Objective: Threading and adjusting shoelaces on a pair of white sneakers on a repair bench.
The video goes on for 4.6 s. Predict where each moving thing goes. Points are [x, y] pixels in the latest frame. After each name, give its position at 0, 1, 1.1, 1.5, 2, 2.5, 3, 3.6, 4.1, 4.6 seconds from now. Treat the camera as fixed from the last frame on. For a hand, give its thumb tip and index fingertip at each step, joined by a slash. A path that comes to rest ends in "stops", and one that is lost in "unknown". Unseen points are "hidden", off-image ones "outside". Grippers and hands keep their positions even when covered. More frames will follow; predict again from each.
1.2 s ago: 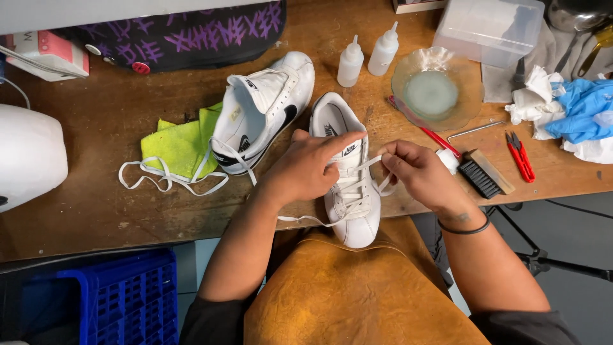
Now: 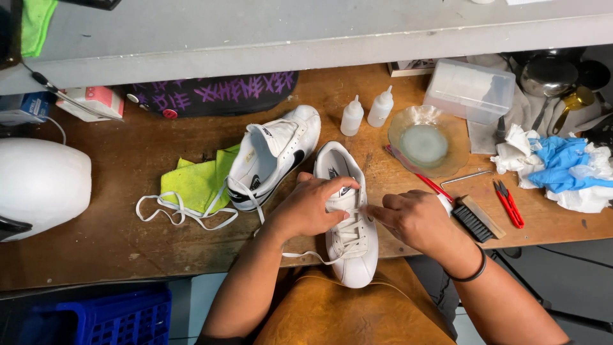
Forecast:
white sneaker, partly laced: [349, 218] [350, 221] [350, 222] [350, 219] [347, 217] [343, 211] [340, 211] [340, 211] [340, 211] [345, 205]
white shoelace: [358, 212] [367, 210] [365, 210] [368, 210] [389, 205] [410, 216] [360, 199] [358, 197] [360, 186] [372, 202]
left hand: [343, 219]/[356, 187] [354, 210]/[363, 202] [349, 210]/[359, 191] [337, 199]/[359, 175] [333, 195]/[357, 177] [320, 195]/[352, 171] [3, 22]/outside [12, 46]/outside [37, 55]/outside [330, 186]/[337, 182]
right hand: [374, 213]/[370, 212] [374, 207]/[377, 219] [373, 207]/[376, 218] [375, 207]/[372, 215] [430, 202]/[420, 205] [492, 224]/[479, 205] [375, 206]/[357, 202] [367, 200]/[354, 198] [371, 190]/[362, 196] [388, 197]/[384, 196]

